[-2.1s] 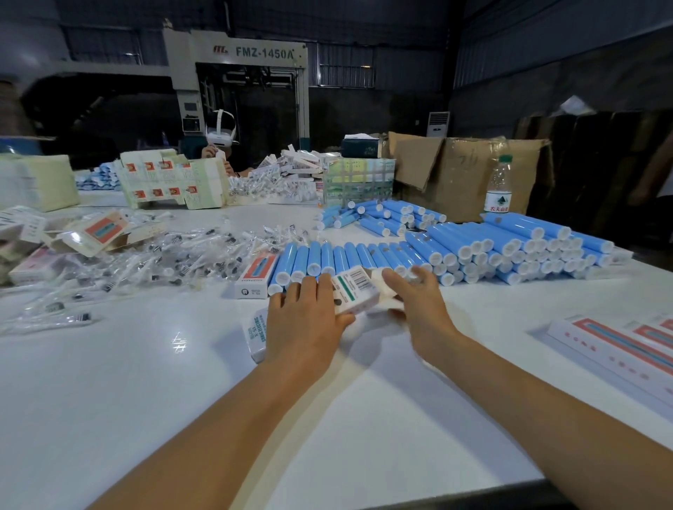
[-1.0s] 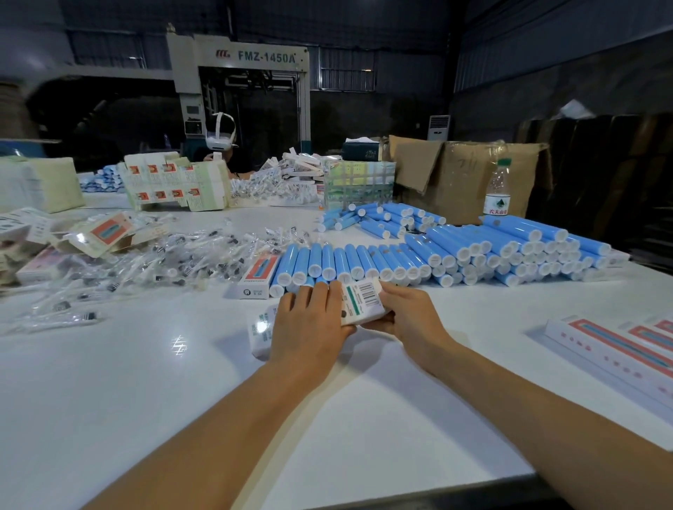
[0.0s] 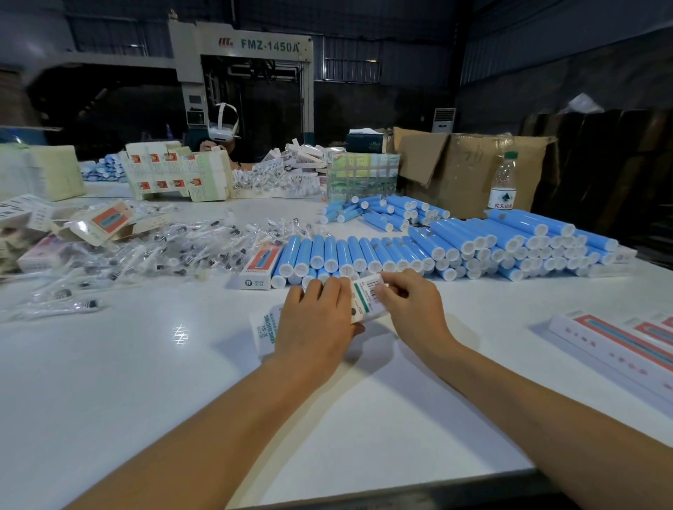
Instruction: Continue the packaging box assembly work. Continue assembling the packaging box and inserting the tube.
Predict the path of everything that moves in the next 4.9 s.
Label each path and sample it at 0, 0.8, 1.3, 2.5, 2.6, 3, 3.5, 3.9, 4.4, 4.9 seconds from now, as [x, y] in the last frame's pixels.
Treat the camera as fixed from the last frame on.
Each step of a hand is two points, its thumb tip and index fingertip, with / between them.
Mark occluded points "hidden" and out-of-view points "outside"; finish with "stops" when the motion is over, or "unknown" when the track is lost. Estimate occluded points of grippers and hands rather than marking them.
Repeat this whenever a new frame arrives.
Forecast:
white printed toothbrush box: [319, 313] [320, 295] [323, 272] [599, 351] stops
left hand: [365, 314]/[343, 264] [359, 289]/[331, 250] [311, 255]/[317, 250] [319, 308]/[328, 302] [321, 306]/[330, 302] [326, 305]/[335, 304] unknown
right hand: [377, 284]/[377, 291] [383, 268]/[375, 276] [331, 307]/[336, 259] [532, 287]/[527, 285] [465, 275]/[467, 289] [363, 308]/[366, 325] unknown

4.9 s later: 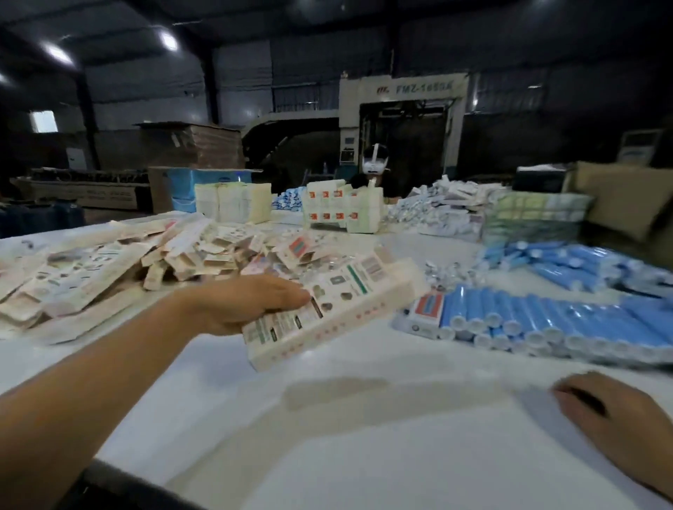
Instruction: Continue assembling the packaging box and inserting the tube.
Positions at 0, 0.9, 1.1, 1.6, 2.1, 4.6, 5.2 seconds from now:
white printed toothbrush box: hidden [516, 394] [512, 401] [502, 406] [505, 404] hidden [501, 375]

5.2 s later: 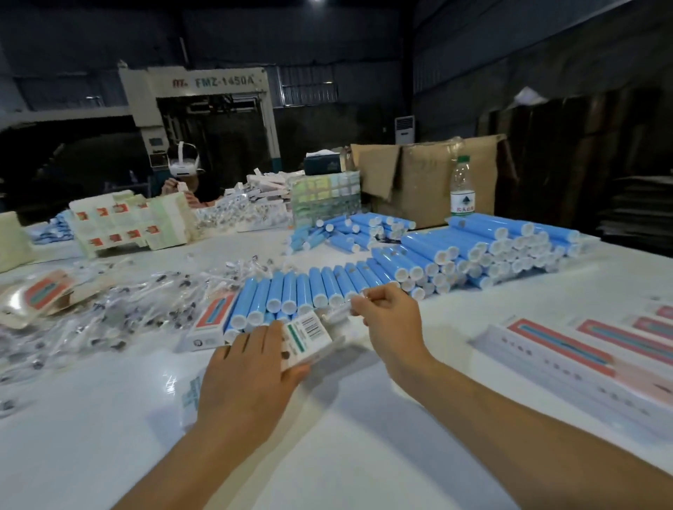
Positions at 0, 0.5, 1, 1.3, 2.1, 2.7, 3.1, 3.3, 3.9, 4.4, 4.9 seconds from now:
white printed toothbrush box: [261, 363] [261, 362] [258, 362] [263, 366] [268, 363] [266, 369] [268, 365] [268, 365] [271, 372] [259, 367] [246, 342]
left hand: [310, 352]/[279, 311] [308, 350]/[278, 308] [304, 347]/[270, 307] [316, 352]/[281, 306] [319, 344]/[283, 297] [324, 369]/[284, 320] [317, 364]/[279, 317] [314, 389]/[278, 343] [330, 367]/[295, 312] [312, 352]/[275, 303] [284, 319]/[258, 295]
right hand: [352, 300]/[359, 303] [343, 298]/[339, 278] [320, 327]/[319, 303] [325, 320]/[323, 303] [313, 325]/[310, 318] [319, 321]/[306, 328] [334, 320]/[310, 330] [337, 326]/[313, 331] [330, 318]/[334, 340] [319, 327]/[335, 347] [319, 316]/[306, 320]

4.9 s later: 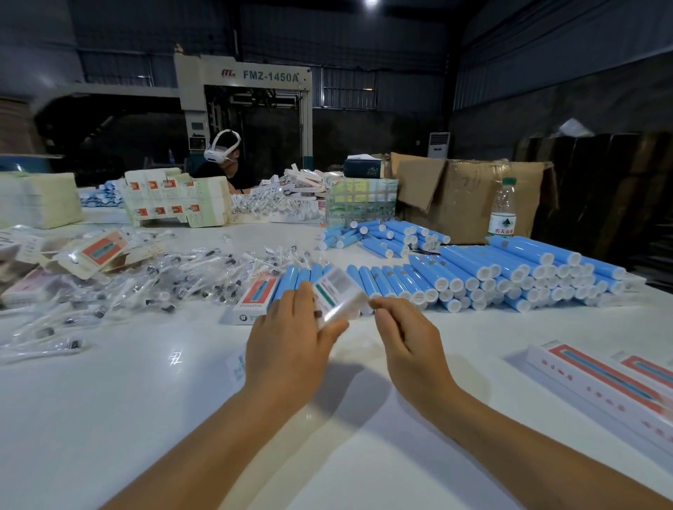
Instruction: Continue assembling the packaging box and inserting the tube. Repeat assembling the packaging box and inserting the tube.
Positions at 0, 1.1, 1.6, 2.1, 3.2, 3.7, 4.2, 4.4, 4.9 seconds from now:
white printed toothbrush box: [305, 321] [377, 300] [456, 322] [606, 364] stops
white printed toothbrush box: hidden hidden hidden hidden outside outside [204, 327] [290, 323] [345, 341]
left hand: [343, 305]/[317, 280] [317, 333]/[325, 328] unknown
right hand: [375, 308]/[364, 309] [395, 321]/[387, 281] unknown

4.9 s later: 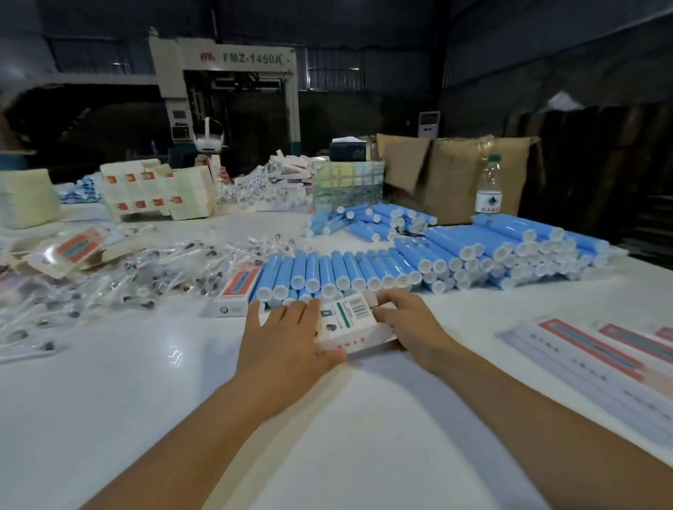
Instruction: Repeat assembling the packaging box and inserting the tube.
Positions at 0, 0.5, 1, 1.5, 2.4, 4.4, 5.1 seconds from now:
white printed toothbrush box: [326, 328] [311, 346] [313, 346] [302, 335] [301, 330] hidden [300, 334]
blue tube with white end: hidden hidden [440, 235] [405, 227] hidden hidden hidden
left hand: [343, 341]/[316, 290] [353, 343]/[333, 300] [350, 346]/[330, 299] [345, 331]/[319, 291] [333, 323]/[305, 288] unknown
right hand: [374, 313]/[368, 311] [405, 259]/[404, 276] [437, 238]/[441, 239] [398, 221]/[408, 204] [395, 285]/[379, 307] unknown

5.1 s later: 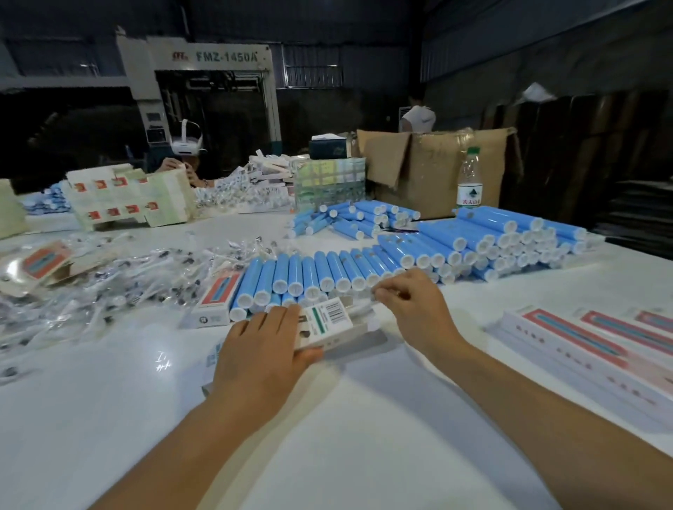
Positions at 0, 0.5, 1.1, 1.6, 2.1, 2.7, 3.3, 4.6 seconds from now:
left hand: [322, 336]/[299, 292] [331, 339]/[306, 290] [311, 328]/[282, 291] [331, 335]/[301, 291] [332, 336]/[302, 292] [341, 338]/[307, 289] [336, 337]/[306, 289] [333, 340]/[300, 291]
right hand: [375, 286]/[368, 292] [363, 297]/[358, 297] [360, 305]/[348, 299] [345, 314]/[353, 279] [345, 315]/[336, 312] [350, 314]/[345, 310] [351, 309]/[333, 311] [350, 315]/[350, 330]

